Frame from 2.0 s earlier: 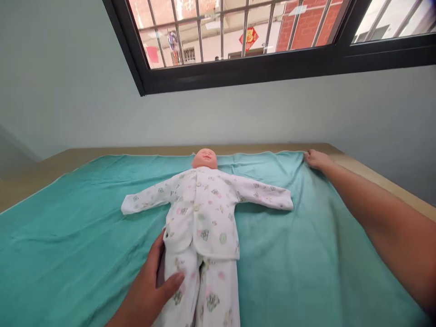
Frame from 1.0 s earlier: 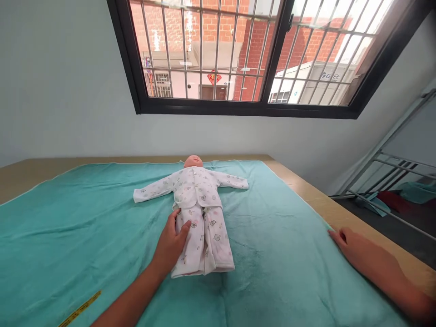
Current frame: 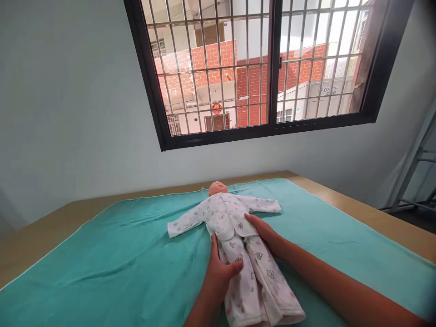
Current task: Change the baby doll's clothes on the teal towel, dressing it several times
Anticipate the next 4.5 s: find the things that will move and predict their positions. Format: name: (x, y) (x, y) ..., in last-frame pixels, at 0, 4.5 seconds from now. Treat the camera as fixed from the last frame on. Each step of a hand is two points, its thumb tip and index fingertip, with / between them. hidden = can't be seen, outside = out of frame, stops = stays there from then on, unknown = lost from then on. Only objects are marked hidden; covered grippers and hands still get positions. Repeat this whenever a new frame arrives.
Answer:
baby doll: (225, 213) (241, 215)
left hand: (241, 262)/(213, 232) (173, 298)/(167, 274)

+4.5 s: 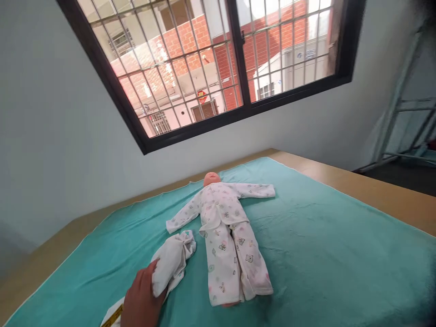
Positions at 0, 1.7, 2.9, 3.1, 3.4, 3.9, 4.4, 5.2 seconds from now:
white baby onesie: (170, 262) (336, 216) stops
left hand: (162, 279)/(157, 262) (215, 214)/(211, 202) (208, 192)/(209, 186) (210, 190)/(211, 185) (213, 190)/(215, 184) (214, 191)/(215, 184) (213, 190)/(217, 186) (206, 192)/(207, 196)

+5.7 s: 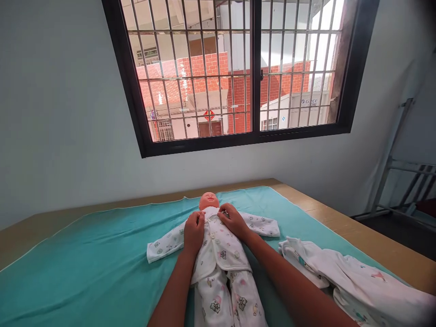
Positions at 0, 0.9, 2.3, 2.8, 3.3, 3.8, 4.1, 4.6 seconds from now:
left hand: (203, 215)/(206, 216) (203, 215)/(204, 220) (211, 228)/(215, 223) (211, 228)/(215, 225) (210, 225)/(214, 219) (210, 226)/(215, 222) (210, 226)/(215, 222) (203, 231)/(209, 227)
right hand: (220, 214)/(220, 214) (209, 216)/(219, 224) (218, 222)/(217, 227) (217, 223)/(216, 228) (217, 227)/(215, 232) (217, 223)/(217, 227) (216, 224)/(217, 225) (229, 226)/(223, 216)

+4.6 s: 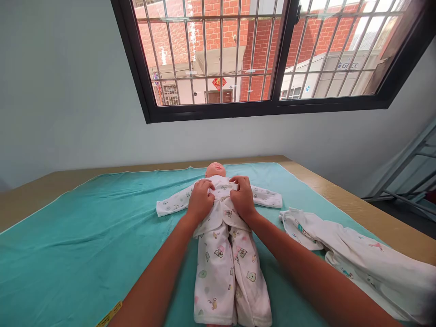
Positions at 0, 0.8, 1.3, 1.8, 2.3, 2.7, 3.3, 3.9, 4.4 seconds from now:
baby doll: (221, 198) (221, 198) (221, 198) (221, 198) (221, 198) (221, 198) (221, 198) (221, 198) (206, 194)
patterned baby shirt: (222, 205) (218, 208) (220, 209) (221, 211) (251, 198) (243, 197) (192, 211) (186, 209) (180, 207)
left hand: (209, 195)/(215, 192) (217, 199)/(219, 199) (218, 198)/(220, 199) (221, 200)/(223, 201) (198, 198)/(197, 202) (195, 193)/(193, 190) (178, 194)/(180, 197) (169, 196)/(170, 197) (158, 192)/(167, 194)
right hand: (235, 193)/(230, 184) (223, 202)/(226, 207) (224, 201)/(224, 204) (223, 197)/(223, 197) (264, 192)/(266, 189) (246, 187)/(238, 182) (240, 192)/(238, 182) (241, 181)/(239, 174) (191, 197)/(186, 195)

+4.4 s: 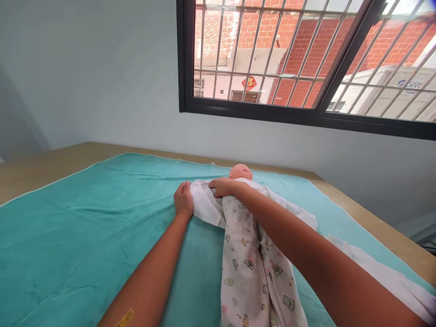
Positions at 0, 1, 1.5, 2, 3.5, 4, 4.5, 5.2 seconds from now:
baby doll: (240, 196) (245, 203) (251, 206) (249, 204) (275, 198) (260, 196) (248, 196) (247, 193)
patterned baby shirt: (207, 203) (205, 210) (208, 210) (208, 212) (341, 231) (338, 227) (332, 230) (327, 233)
left hand: (189, 182)/(195, 186) (174, 196)/(175, 196) (173, 199)/(175, 198) (172, 199)/(174, 198) (283, 205)/(279, 205) (278, 207)/(277, 200) (269, 199)/(268, 194) (264, 188)/(266, 189)
right hand: (218, 195)/(211, 192) (219, 198)/(220, 192) (213, 190)/(222, 189) (219, 181)/(227, 180) (312, 210)/(313, 211) (309, 210)/(309, 211) (326, 211)/(322, 206) (320, 206)/(315, 205)

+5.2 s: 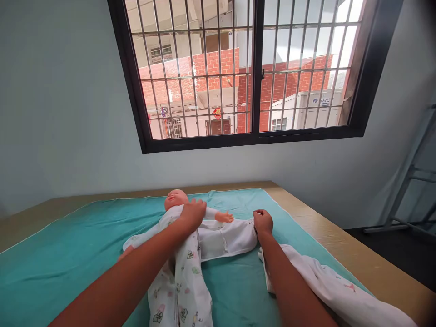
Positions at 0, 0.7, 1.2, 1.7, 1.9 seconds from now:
baby doll: (174, 219) (191, 226) (188, 224) stops
patterned baby pants: (183, 283) (183, 283) (166, 306) (168, 296) (171, 283)
left hand: (198, 210)/(202, 210) (200, 217)/(203, 214) (189, 226)/(187, 229) (190, 230)/(186, 235) (186, 229)/(182, 237)
right hand: (256, 213)/(255, 213) (249, 207)/(248, 204) (196, 224)/(201, 230) (200, 251)/(205, 265) (198, 276)/(198, 257)

